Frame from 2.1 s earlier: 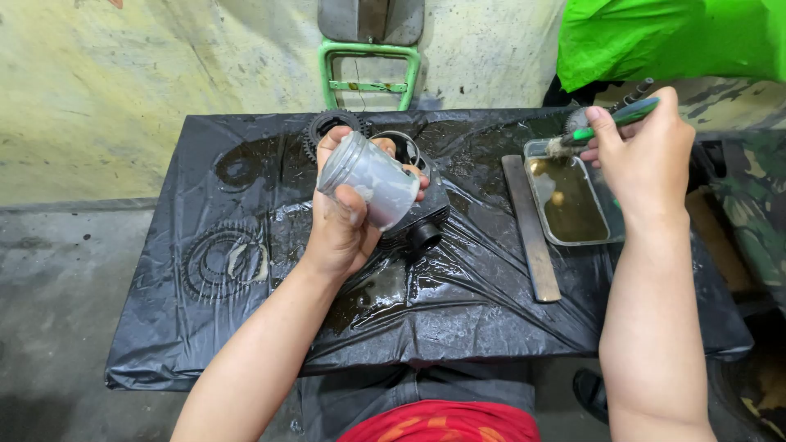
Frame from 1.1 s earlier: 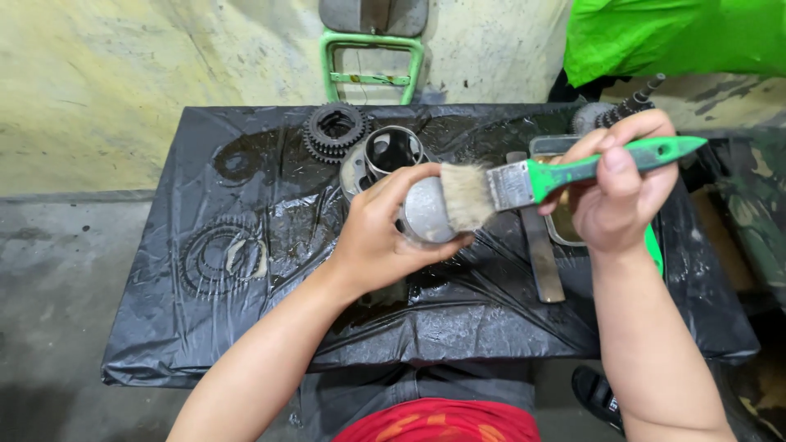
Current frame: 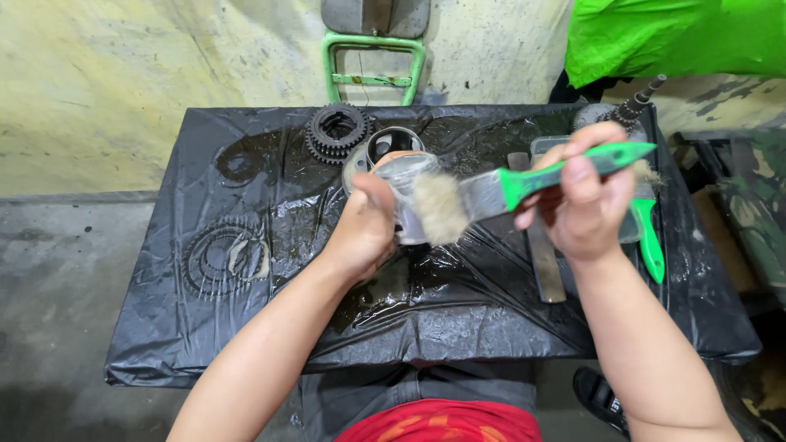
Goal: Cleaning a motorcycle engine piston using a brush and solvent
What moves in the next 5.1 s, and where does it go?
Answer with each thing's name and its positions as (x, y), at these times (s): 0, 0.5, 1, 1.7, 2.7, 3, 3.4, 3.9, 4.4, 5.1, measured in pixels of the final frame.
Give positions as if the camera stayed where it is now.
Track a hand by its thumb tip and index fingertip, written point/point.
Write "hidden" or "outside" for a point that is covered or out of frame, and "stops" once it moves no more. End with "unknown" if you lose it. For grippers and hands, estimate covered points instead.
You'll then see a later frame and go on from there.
silver metal piston: (411, 196) (429, 196) (430, 204) (424, 214) (431, 218) (435, 211) (431, 202) (426, 201) (411, 184) (401, 184)
green-handled paintbrush: (528, 184) (561, 172) (563, 182) (553, 162) (526, 205) (506, 218) (510, 226) (565, 189) (546, 189) (545, 184)
left hand: (361, 172)/(435, 158) (394, 164)/(426, 153) (412, 199)/(433, 160) (469, 257)/(431, 179) (460, 259)/(435, 186) (467, 261)/(442, 185) (451, 239)/(427, 159) (467, 242)/(443, 163) (390, 171)/(425, 142) (357, 152)/(403, 143)
right hand: (569, 159)/(573, 154) (612, 151)/(615, 149) (610, 160)/(614, 157) (612, 136)/(598, 139) (590, 177)/(571, 170) (551, 207)/(545, 189) (550, 230)/(551, 215) (623, 177)/(620, 168) (598, 173)/(596, 167) (598, 170)/(594, 164)

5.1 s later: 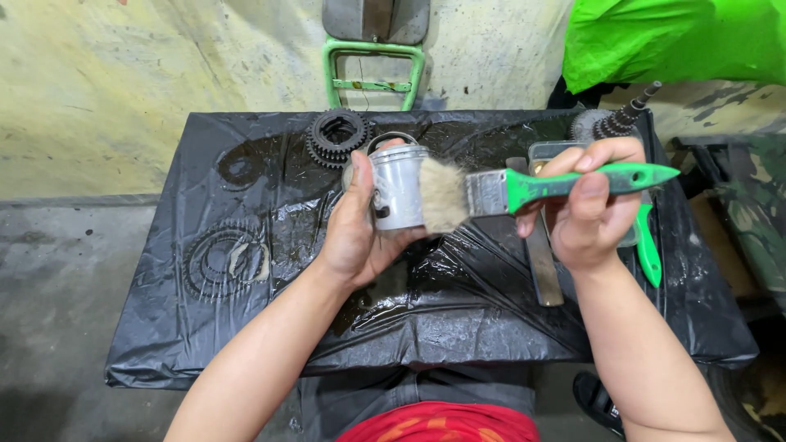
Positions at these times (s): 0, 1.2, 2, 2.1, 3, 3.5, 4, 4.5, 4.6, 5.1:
silver metal piston: (399, 188) (402, 196) (422, 223) (424, 227) (421, 229) (430, 220) (428, 220) (423, 230) (421, 229) (429, 223)
green-handled paintbrush: (540, 188) (527, 203) (524, 195) (543, 178) (533, 200) (505, 225) (511, 224) (537, 201) (540, 198) (519, 226)
left hand: (356, 156)/(402, 147) (353, 187)/(394, 153) (448, 238)/(434, 179) (447, 235)/(428, 183) (441, 251)/(430, 189) (444, 226)/(431, 181) (447, 227)/(434, 183) (442, 235)/(427, 184) (448, 244)/(423, 187) (454, 236)/(437, 188)
right hand: (591, 174)/(588, 168) (576, 190)/(573, 179) (580, 183)/(570, 162) (608, 165)/(589, 148) (584, 184)/(576, 169) (549, 213)/(534, 190) (563, 220)/(541, 174) (588, 188)/(574, 156) (590, 190)/(578, 160) (569, 218)/(543, 175)

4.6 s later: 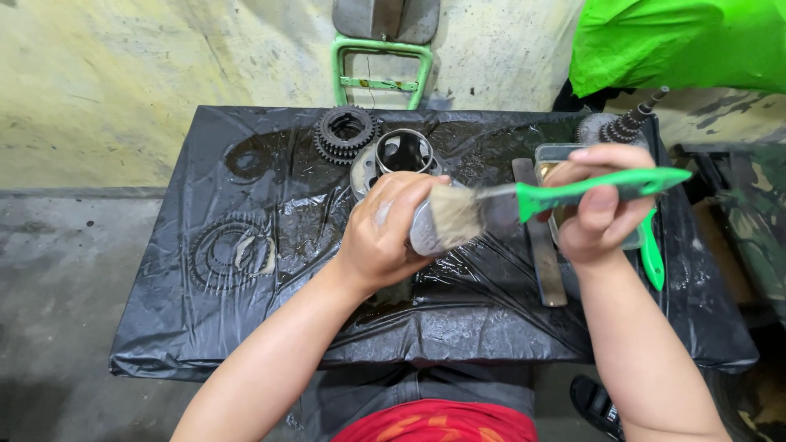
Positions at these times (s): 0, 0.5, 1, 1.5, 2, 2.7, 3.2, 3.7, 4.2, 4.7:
green-handled paintbrush: (549, 196) (527, 224) (535, 220) (522, 227) (540, 204) (529, 202) (528, 197) (522, 207) (529, 206) (535, 201)
left hand: (456, 240)/(433, 182) (462, 232)/(448, 184) (457, 239)/(441, 183) (460, 233)/(444, 181) (449, 223)/(444, 179) (445, 226)/(432, 176) (445, 215)/(437, 172) (453, 223)/(440, 179) (448, 220)/(441, 181) (444, 230)/(435, 181)
right hand: (600, 189)/(587, 160) (577, 216)/(552, 174) (582, 211)/(568, 169) (565, 221)/(548, 160) (607, 198)/(579, 146) (561, 187)/(558, 180) (566, 182)/(558, 174) (558, 185)/(542, 162) (579, 194)/(547, 171) (580, 189)/(554, 175)

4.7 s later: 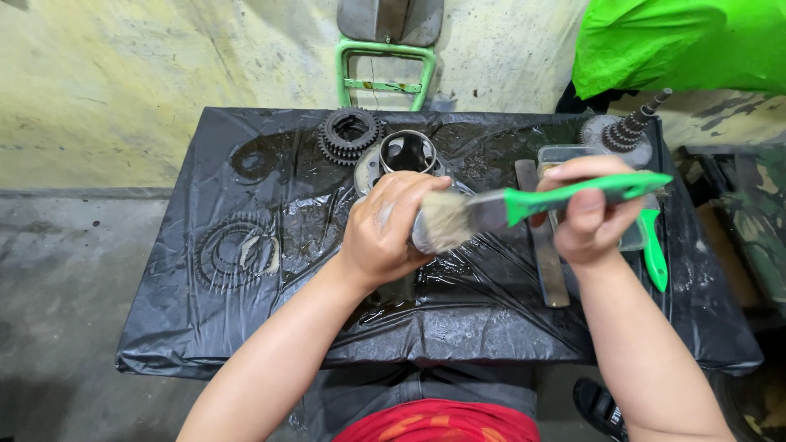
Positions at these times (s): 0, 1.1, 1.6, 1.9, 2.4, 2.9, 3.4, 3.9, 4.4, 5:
green-handled paintbrush: (539, 203) (530, 208) (541, 193) (543, 202) (522, 209) (534, 199) (534, 189) (510, 206) (507, 212) (545, 185)
right hand: (584, 191)/(558, 177) (576, 196)/(543, 193) (584, 174)/(556, 176) (588, 190)/(566, 191) (555, 198)/(533, 186) (572, 192)/(543, 170) (577, 184)/(539, 172) (548, 199)/(512, 194) (545, 203)/(510, 201) (592, 177)/(551, 178)

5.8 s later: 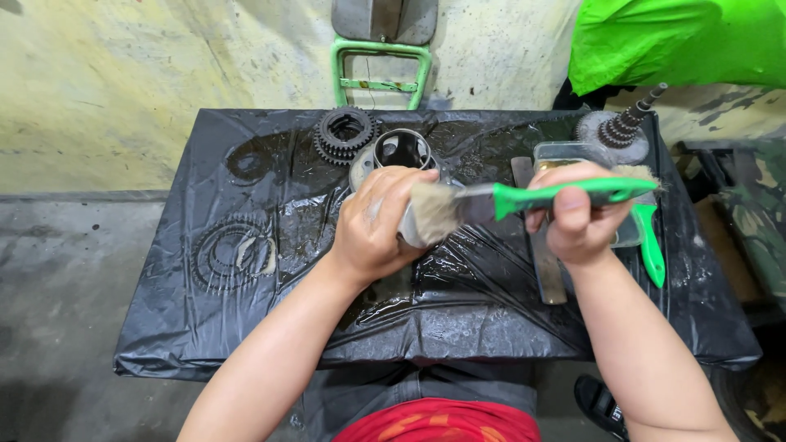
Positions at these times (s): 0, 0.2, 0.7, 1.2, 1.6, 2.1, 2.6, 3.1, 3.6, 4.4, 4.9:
green-handled paintbrush: (527, 198) (505, 215) (503, 214) (515, 204) (517, 204) (533, 190) (513, 207) (507, 213) (509, 211) (507, 214) (526, 197)
right hand: (568, 192)/(534, 190) (539, 208)/(510, 209) (538, 203)/(511, 208) (552, 196)/(524, 195) (553, 199)/(525, 197) (574, 180)/(543, 183) (547, 200)/(519, 198) (537, 206)/(514, 210) (541, 203)/(518, 204) (538, 208)/(515, 207) (567, 188)/(535, 189)

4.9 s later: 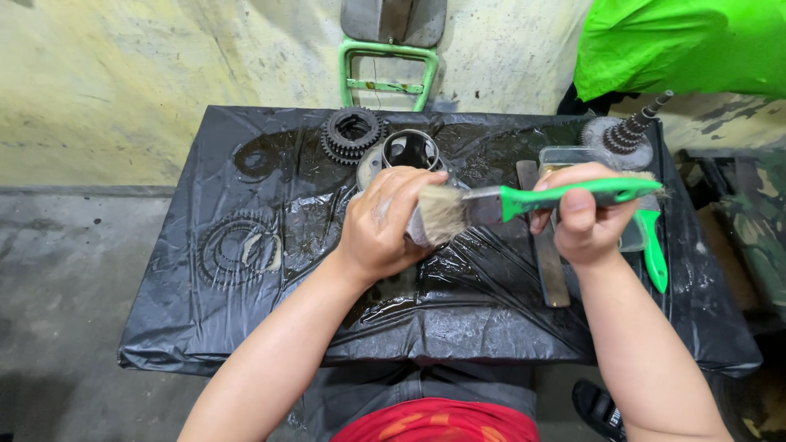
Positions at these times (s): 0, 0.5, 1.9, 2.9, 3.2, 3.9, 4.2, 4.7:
green-handled paintbrush: (533, 199) (534, 198) (516, 209) (529, 202) (519, 207) (503, 225) (540, 191) (509, 222)
left hand: (450, 213)/(442, 176) (451, 214)/(439, 177) (449, 210)/(438, 174) (449, 211)/(441, 177) (447, 209)/(439, 176) (450, 225)/(437, 177) stops
right hand: (575, 191)/(541, 192) (572, 191)/(542, 192) (547, 207)/(521, 205) (566, 195)/(539, 197) (555, 202)/(528, 202) (534, 219)/(510, 218) (586, 182)/(551, 184) (543, 218)/(516, 214)

